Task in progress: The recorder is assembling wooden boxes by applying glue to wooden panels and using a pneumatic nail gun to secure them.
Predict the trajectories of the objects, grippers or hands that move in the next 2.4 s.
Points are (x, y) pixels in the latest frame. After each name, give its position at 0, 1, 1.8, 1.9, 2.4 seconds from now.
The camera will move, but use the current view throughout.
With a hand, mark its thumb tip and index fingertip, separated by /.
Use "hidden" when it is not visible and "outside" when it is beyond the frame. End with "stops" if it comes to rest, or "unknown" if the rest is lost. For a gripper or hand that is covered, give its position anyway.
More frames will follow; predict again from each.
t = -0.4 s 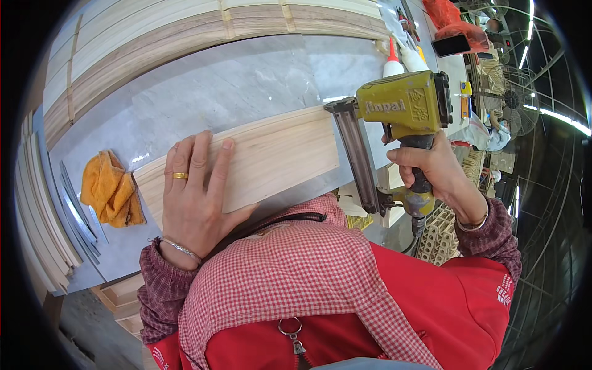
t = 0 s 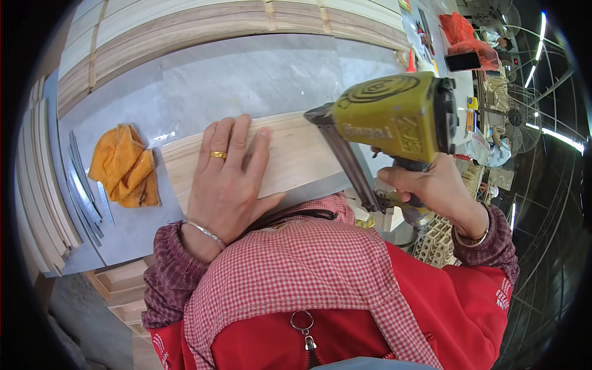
yellow-green pneumatic nail gun: (388, 128) (370, 120) (286, 133) (285, 132) (326, 144)
left hand: (283, 190)/(265, 130) (277, 180)/(264, 135) (292, 188)/(289, 167) (292, 187)/(289, 168) (294, 201)/(293, 190)
right hand: (388, 176)/(389, 162) (371, 176)/(372, 160) (322, 197)/(301, 149) (319, 194)/(297, 145) (364, 196)/(337, 151)

